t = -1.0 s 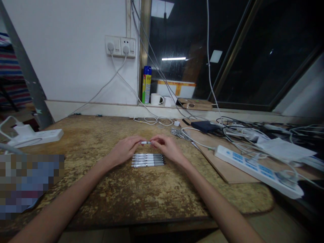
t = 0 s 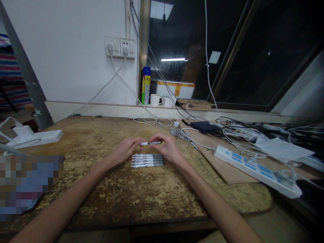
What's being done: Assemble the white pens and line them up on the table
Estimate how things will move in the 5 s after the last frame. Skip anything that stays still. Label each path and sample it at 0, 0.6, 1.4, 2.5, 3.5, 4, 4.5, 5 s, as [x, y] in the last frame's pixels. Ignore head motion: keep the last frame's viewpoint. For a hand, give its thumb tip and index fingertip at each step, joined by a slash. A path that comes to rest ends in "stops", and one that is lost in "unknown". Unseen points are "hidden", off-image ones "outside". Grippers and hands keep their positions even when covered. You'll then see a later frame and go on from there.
white pen: [144, 144] [143, 143] [143, 142] [139, 141] [132, 138] stops
grey pen grip section: [154, 143] [154, 142] [156, 140] hidden [164, 135] hidden hidden hidden
black ink refill: hidden hidden [149, 141] [149, 139] [153, 136] [151, 135] [152, 136] [154, 133]
left hand: [143, 143]/[148, 145] [142, 141]/[147, 146] [142, 141]/[149, 141] [140, 143]/[147, 140] [135, 139]/[137, 137] stops
right hand: [150, 145]/[150, 144] [149, 145]/[148, 142] [152, 143]/[151, 142] [154, 138]/[153, 143] [161, 137]/[160, 136] [160, 136]/[159, 136] [161, 135]/[159, 136] [164, 132]/[161, 137]

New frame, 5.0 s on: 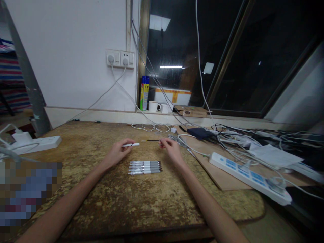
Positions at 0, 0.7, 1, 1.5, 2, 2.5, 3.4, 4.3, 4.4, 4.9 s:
black ink refill: [151, 140] [151, 141] [150, 141] [150, 142] [150, 143] [152, 143] [147, 146] stops
left hand: [134, 147]/[136, 144] [134, 147]/[136, 145] [134, 147]/[136, 144] [133, 146]/[136, 144] [134, 147]/[136, 144] [134, 146]/[137, 144] [139, 150]/[142, 148] stops
right hand: [161, 139]/[159, 144] [161, 139]/[159, 146] [159, 141]/[158, 144] [159, 141]/[157, 145] [160, 140]/[158, 147] [161, 138]/[158, 145] [151, 145]/[150, 149] [157, 141]/[155, 141] stops

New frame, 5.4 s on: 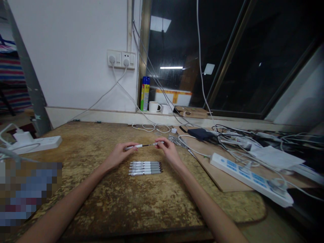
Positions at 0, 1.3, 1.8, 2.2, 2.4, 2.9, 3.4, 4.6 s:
white pen: [135, 146] [137, 148] [141, 149] [141, 150] [142, 150] [142, 150] [142, 150] [137, 150]
grey pen grip section: [158, 143] [155, 145] [152, 149] [153, 149] [151, 150] [152, 150] [151, 150] [136, 164]
right hand: [157, 142]/[156, 142] [152, 146]/[151, 145] [149, 150]/[148, 148] [150, 149]/[148, 146] [151, 147]/[148, 148] [150, 148]/[147, 148] [151, 147]/[148, 148] [145, 150]/[143, 147]

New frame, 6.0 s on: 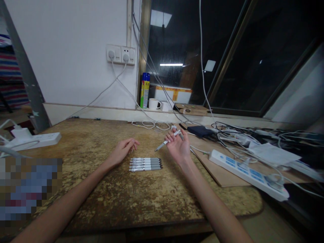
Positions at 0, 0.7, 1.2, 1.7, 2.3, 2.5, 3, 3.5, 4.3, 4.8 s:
white pen: [168, 140] [168, 141] [168, 140] [170, 139] [170, 139] [170, 140] [170, 140] [162, 141] [143, 149] [144, 156]
grey pen grip section: [159, 147] [160, 147] [159, 146] [161, 146] [161, 145] [161, 145] [161, 145] [165, 151] [154, 151] [155, 156]
left hand: [135, 141]/[140, 146] [136, 141]/[140, 146] [136, 141]/[140, 146] [136, 142]/[140, 147] [137, 142]/[140, 147] [136, 142]/[140, 147] [136, 141]/[140, 147] [138, 142]/[140, 139] [137, 149]/[137, 149] [136, 156]/[137, 158]
right hand: [180, 128]/[177, 132] [181, 128]/[177, 130] [181, 129]/[178, 131] [182, 128]/[178, 129] [182, 128]/[179, 129] [183, 129]/[178, 129] [182, 128]/[179, 130] [160, 136]/[159, 133] [154, 151]/[153, 153] [153, 156]/[152, 157]

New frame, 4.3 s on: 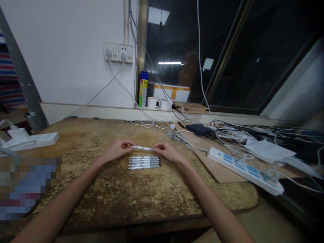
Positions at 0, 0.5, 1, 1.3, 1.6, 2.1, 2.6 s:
white pen: [142, 148] [143, 155] [144, 154] [144, 154] [144, 155] [142, 148] [141, 141]
grey pen grip section: [153, 149] [154, 155] [154, 155] [154, 155] [151, 155] [151, 148] [149, 142]
bunch of white pens: [145, 163] [145, 163] [145, 163] [145, 163] [144, 162] [143, 155] [141, 147]
left hand: [136, 148]/[136, 148] [135, 155]/[136, 156] [136, 147]/[136, 149] [131, 148]/[133, 145] [132, 148]/[133, 144] [132, 141]/[134, 139] [132, 134]/[135, 134]
right hand: [153, 150]/[152, 151] [152, 154]/[151, 156] [155, 146]/[154, 154] [157, 151]/[154, 146] [153, 152]/[152, 145] [153, 143]/[151, 138] [151, 138]/[149, 133]

